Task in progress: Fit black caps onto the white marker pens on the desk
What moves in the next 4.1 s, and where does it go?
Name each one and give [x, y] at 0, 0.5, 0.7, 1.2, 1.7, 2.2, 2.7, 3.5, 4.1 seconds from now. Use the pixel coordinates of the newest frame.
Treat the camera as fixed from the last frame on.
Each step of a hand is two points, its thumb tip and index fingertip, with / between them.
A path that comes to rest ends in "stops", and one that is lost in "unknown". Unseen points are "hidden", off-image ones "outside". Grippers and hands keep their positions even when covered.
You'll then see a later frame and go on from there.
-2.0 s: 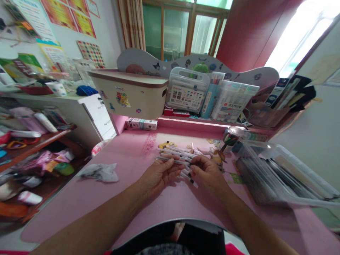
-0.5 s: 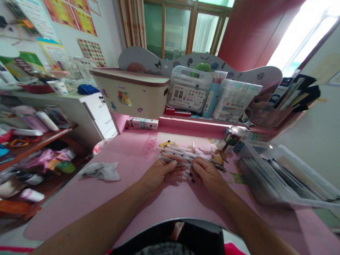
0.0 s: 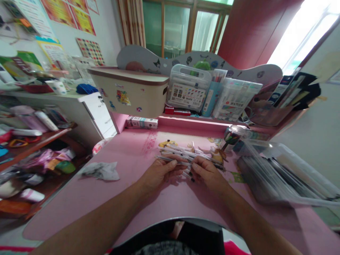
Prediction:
white pen with black end: [177, 162] [167, 156] [164, 155] [160, 159] [168, 153] [183, 164] [186, 167] stops
left hand: [180, 162]/[181, 160] [169, 154]/[172, 154] [164, 152]/[168, 155] [162, 150]/[162, 158] [171, 156]/[173, 161] [183, 168]/[186, 167] [186, 172]/[190, 174] [184, 174]/[196, 171] [184, 174]/[193, 172]
right hand: [191, 164]/[194, 172] [204, 153]/[203, 154] [206, 154]/[204, 155] [203, 161]/[199, 161] [188, 172]/[187, 174] [200, 158]/[199, 158] [198, 159]/[197, 159] [192, 162]/[192, 164] [192, 163]/[192, 165]

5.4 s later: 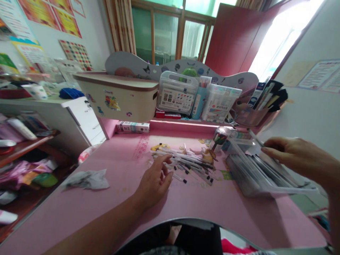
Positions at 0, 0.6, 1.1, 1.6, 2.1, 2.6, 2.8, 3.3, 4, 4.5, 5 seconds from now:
white pen with translucent barrel: hidden hidden [166, 174] [166, 174] [166, 166] [169, 167] [170, 167] [172, 166] [172, 167] [173, 173] [173, 173]
thin black pen refill: hidden hidden hidden hidden hidden hidden hidden [195, 164] [196, 163] [191, 171] [189, 171]
left hand: [170, 173]/[172, 158] [168, 172]/[172, 159] [164, 165]/[166, 154] unknown
right hand: [259, 152]/[262, 154] [253, 165]/[255, 174] [196, 174]/[195, 180] [180, 179]/[181, 181] [183, 174]/[182, 177] [199, 174]/[198, 175] [195, 174]/[195, 177] [205, 175]/[206, 175] [210, 168]/[210, 166] [208, 171]/[206, 168] [207, 169]/[205, 168]

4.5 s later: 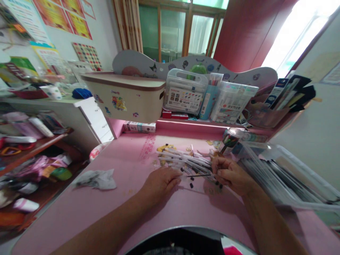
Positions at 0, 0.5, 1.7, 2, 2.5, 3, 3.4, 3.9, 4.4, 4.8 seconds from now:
small black cap: [191, 186] [191, 186] [192, 176] [193, 173] [190, 176] stops
left hand: [179, 179]/[182, 181] [178, 179]/[180, 183] [179, 173]/[184, 161] [181, 183]/[188, 179] [180, 184]/[189, 178] [181, 182]/[185, 185] [182, 184]/[183, 188] stops
right hand: [218, 177]/[216, 174] [217, 175]/[215, 174] [192, 186]/[190, 193] [193, 174]/[192, 173] [193, 177]/[190, 177] unknown

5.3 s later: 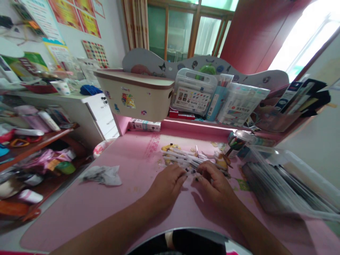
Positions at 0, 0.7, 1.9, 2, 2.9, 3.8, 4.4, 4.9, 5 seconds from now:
white pen with translucent barrel: [188, 176] [178, 175] [177, 164] [177, 164] [182, 168] [278, 146] hidden hidden hidden
left hand: [185, 177]/[188, 180] [180, 163]/[177, 165] [173, 159]/[174, 160] [174, 160]/[175, 161] [180, 162]/[181, 163] [186, 170]/[184, 166] [183, 168]/[182, 164] stops
right hand: [200, 183]/[197, 180] [194, 170]/[193, 173] [193, 171]/[198, 172] [194, 171]/[197, 172] [197, 174]/[194, 177] [289, 163]/[284, 162] [282, 179]/[291, 191] [226, 178]/[227, 185] [222, 182]/[222, 187]

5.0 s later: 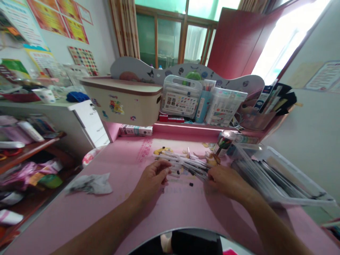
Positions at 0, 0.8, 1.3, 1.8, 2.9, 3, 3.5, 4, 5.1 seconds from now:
white pen with translucent barrel: hidden [196, 185] [180, 185] [178, 187] [168, 168] [172, 170] [168, 166] [173, 169] [176, 171]
small black cap: [191, 184] [191, 184] [191, 184] [191, 184] [191, 184] [191, 184] [190, 183] [192, 175] hidden
left hand: [172, 169]/[171, 166] [189, 202]/[190, 201] [181, 174]/[183, 184] [177, 175]/[181, 184] [165, 165]/[168, 166] [166, 166]/[170, 167] [163, 163]/[167, 163] [168, 166]/[171, 166] [171, 166]/[174, 168]
right hand: [212, 180]/[211, 185] [211, 191]/[210, 194] [197, 177]/[195, 182] [205, 180]/[203, 181] [215, 185]/[212, 180] [207, 184]/[207, 180] [194, 182]/[191, 183] [192, 179]/[193, 177] [193, 173]/[192, 183]

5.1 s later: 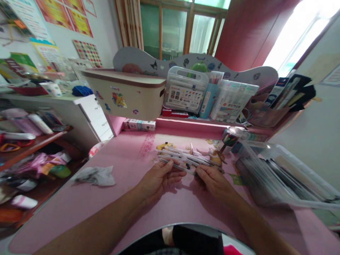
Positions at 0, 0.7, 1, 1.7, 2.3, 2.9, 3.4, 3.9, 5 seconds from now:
white pen with translucent barrel: [178, 166] [178, 166] [178, 166] [178, 165] [178, 166] [175, 164] [165, 176] [169, 183] [188, 181]
left hand: [174, 162]/[177, 164] [173, 162]/[176, 162] [174, 162]/[176, 163] [174, 162]/[176, 163] [174, 162]/[176, 163] [171, 159]/[174, 161] [169, 160]/[170, 165] [177, 170]/[181, 172] [188, 185]/[187, 194]

